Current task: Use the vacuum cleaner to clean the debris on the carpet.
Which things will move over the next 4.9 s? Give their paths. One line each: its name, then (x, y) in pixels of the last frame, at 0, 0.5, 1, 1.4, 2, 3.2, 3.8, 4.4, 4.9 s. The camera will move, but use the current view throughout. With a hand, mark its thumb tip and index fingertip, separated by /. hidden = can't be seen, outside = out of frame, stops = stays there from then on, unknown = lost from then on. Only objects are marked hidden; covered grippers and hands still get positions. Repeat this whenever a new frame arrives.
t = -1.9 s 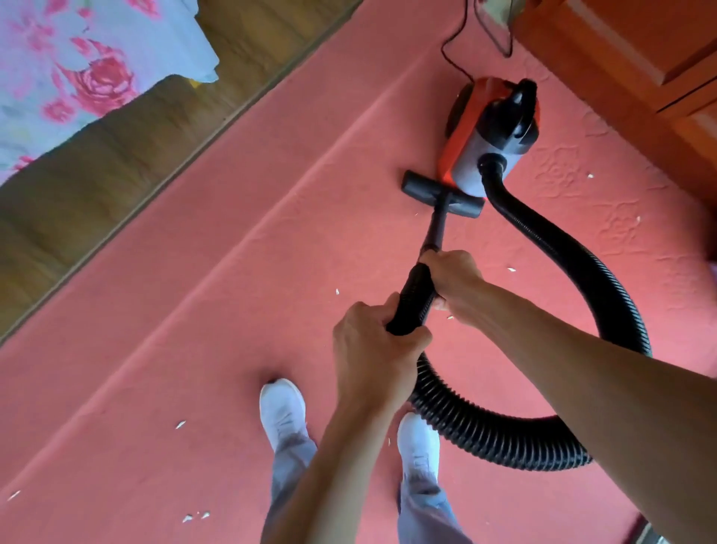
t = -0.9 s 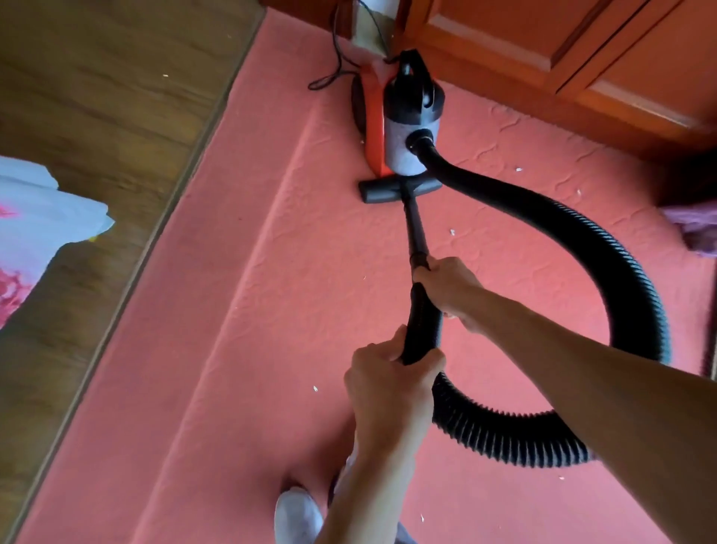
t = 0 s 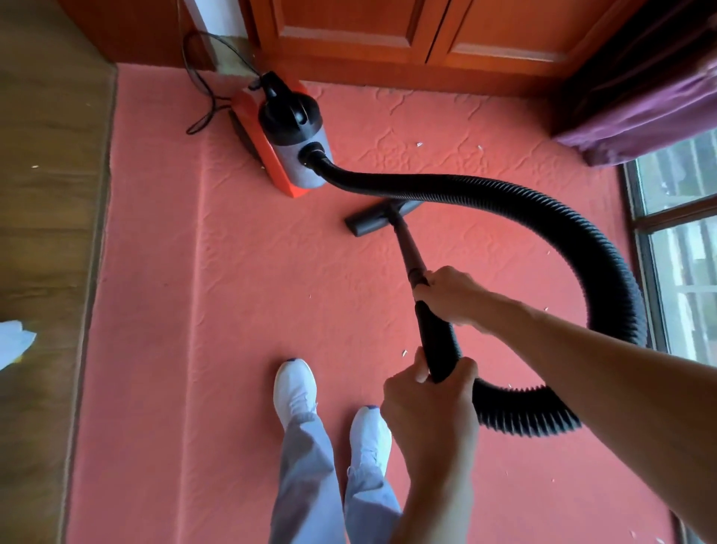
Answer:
black vacuum hose with wand and floor nozzle: (426, 303) (417, 336) (396, 399) (367, 466) (371, 448) outside (379, 499) outside outside
left hand: (464, 358)/(454, 380) (444, 392)/(434, 411) (413, 487)/(397, 499) outside (398, 506)/(393, 515) outside (435, 528)/(399, 513) outside outside
right hand: (416, 287)/(422, 290) (411, 313)/(412, 315) (402, 370)/(403, 375) (370, 429)/(366, 446) (358, 417)/(375, 426) outside (353, 486)/(370, 472) outside outside

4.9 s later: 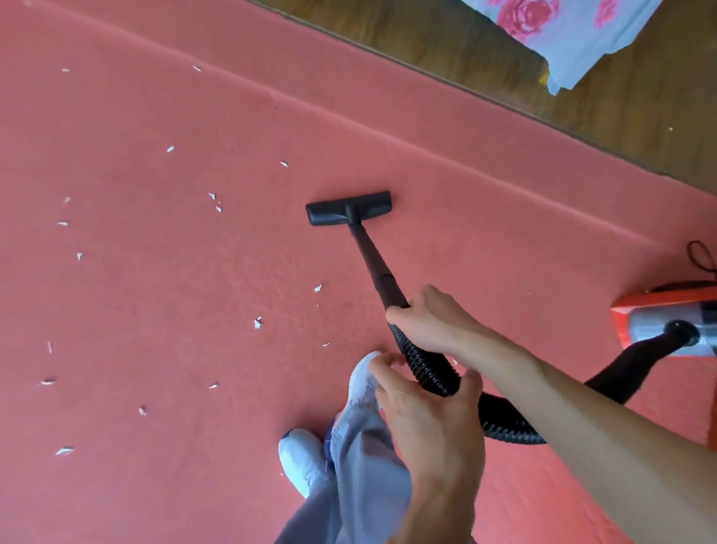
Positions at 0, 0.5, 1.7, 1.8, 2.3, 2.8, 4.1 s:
black vacuum hose with wand and floor nozzle: (394, 301) (401, 269) (605, 387) (638, 408) outside outside outside
left hand: (484, 371)/(421, 356) (455, 332)/(422, 316) (714, 449)/(669, 427) outside/(705, 448) outside outside outside
right hand: (391, 311)/(403, 325) (395, 278)/(397, 282) (591, 391)/(600, 390) (624, 412)/(634, 411) (712, 430)/(691, 413) outside outside

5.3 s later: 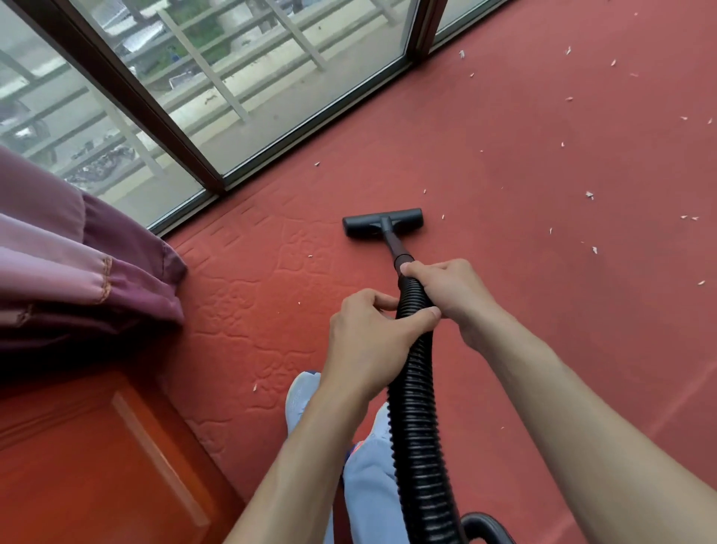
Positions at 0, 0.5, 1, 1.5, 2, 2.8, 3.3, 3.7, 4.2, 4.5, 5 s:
black vacuum hose with wand and floor nozzle: (410, 287) (378, 260) (348, 248) (323, 206) (424, 226) (438, 189) (525, 132) (544, 109) (548, 72) (557, 52) (568, 57)
left hand: (445, 308)/(411, 308) (410, 280)/(381, 282) (375, 256)/(349, 262) (353, 252)/(333, 242) (442, 277)/(416, 258) (432, 229)/(423, 216) (527, 145)/(528, 123) (560, 117)/(546, 100) (563, 89)/(548, 61) (578, 72)/(565, 33) (566, 64)/(565, 44)
right hand: (401, 266)/(404, 288) (362, 243)/(372, 263) (337, 235)/(349, 235) (327, 222)/(339, 211) (418, 241)/(427, 240) (420, 202)/(438, 204) (517, 128)/(507, 149) (538, 99)/(539, 118) (537, 68)/(531, 101) (541, 63)/(547, 73) (561, 63)/(556, 74)

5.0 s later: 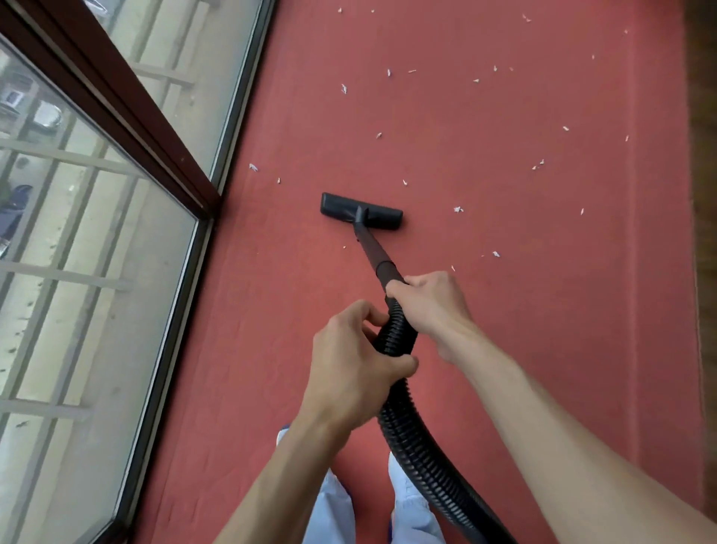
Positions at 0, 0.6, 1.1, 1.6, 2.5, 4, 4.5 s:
black vacuum hose with wand and floor nozzle: (398, 308) (482, 283) (536, 212) (540, 184) (567, 148) (512, 234) (565, 240)
red and grey vacuum canister: hidden hidden hidden hidden hidden (613, 351) (705, 336)
left hand: (410, 362)/(390, 333) (490, 315)/(477, 292) (553, 232)/(536, 213) (554, 195)/(540, 179) (575, 152)/(570, 140) (527, 248)/(509, 233) (584, 257)/(569, 242)
right hand: (388, 288)/(393, 304) (473, 270)/(470, 286) (530, 201)/(524, 213) (536, 179)/(535, 196) (563, 145)/(557, 163) (503, 221)/(510, 230) (548, 238)/(543, 245)

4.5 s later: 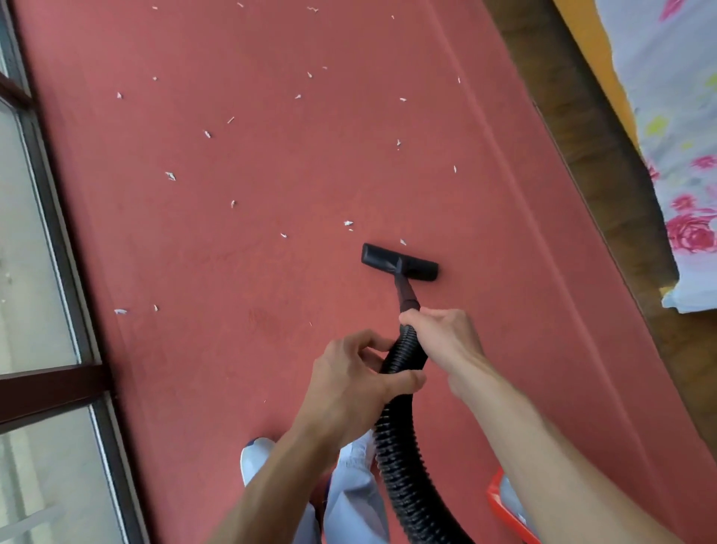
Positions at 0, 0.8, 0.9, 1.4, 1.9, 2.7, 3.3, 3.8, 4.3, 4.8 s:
black vacuum hose with wand and floor nozzle: (410, 331) (416, 291) (416, 291) (377, 287) (364, 293) (277, 312) (353, 282) (455, 169) (451, 124) (520, 75)
left hand: (421, 375)/(406, 357) (435, 314)/(416, 305) (437, 314)/(414, 307) (399, 310)/(373, 300) (395, 324)/(356, 312) (301, 355)/(269, 339) (368, 316)/(351, 300) (483, 179)/(463, 176) (469, 136)/(455, 125) (530, 83)/(519, 75)
right hand: (401, 318)/(403, 319) (401, 265)/(403, 277) (403, 270)/(405, 285) (358, 264)/(373, 265) (352, 276)/(355, 288) (273, 292)/(277, 302) (349, 266)/(345, 278) (449, 160)/(445, 175) (447, 119)/(440, 130) (511, 79)/(517, 82)

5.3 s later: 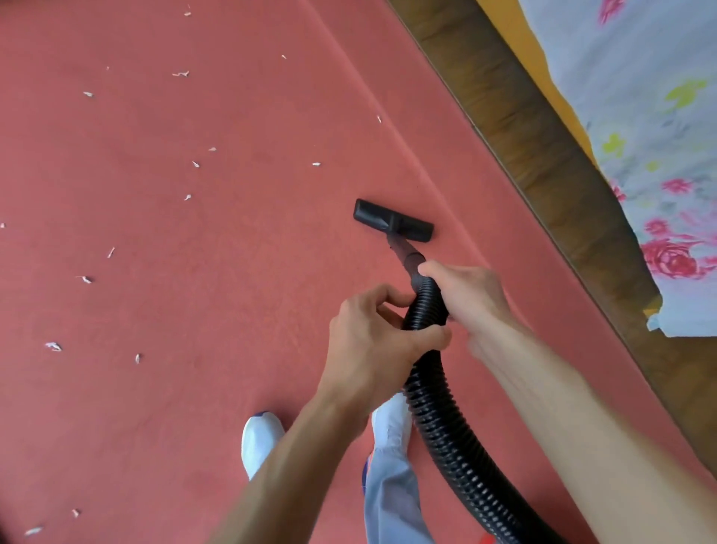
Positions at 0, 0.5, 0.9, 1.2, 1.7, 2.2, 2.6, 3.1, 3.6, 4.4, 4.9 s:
black vacuum hose with wand and floor nozzle: (428, 294) (459, 215) (424, 201) (399, 156) (387, 79) (357, 168) (356, 232) (298, 168) (214, 165) (177, 174) (205, 163)
left hand: (446, 334)/(425, 315) (497, 242)/(469, 227) (451, 222)/(425, 209) (424, 175)/(401, 168) (407, 73)/(386, 75) (381, 172)/(367, 166) (389, 242)/(368, 239) (322, 173)/(291, 181) (241, 178)/(206, 182) (202, 182)/(172, 192) (226, 169)/(204, 170)
right hand: (421, 272)/(420, 288) (440, 191)/(440, 208) (410, 188)/(418, 200) (387, 148)/(395, 158) (370, 72)/(381, 79) (338, 153)/(349, 171) (334, 216)/(345, 234) (279, 150)/(292, 170) (204, 156)/(225, 182) (167, 167)/(197, 191) (197, 155)/(215, 175)

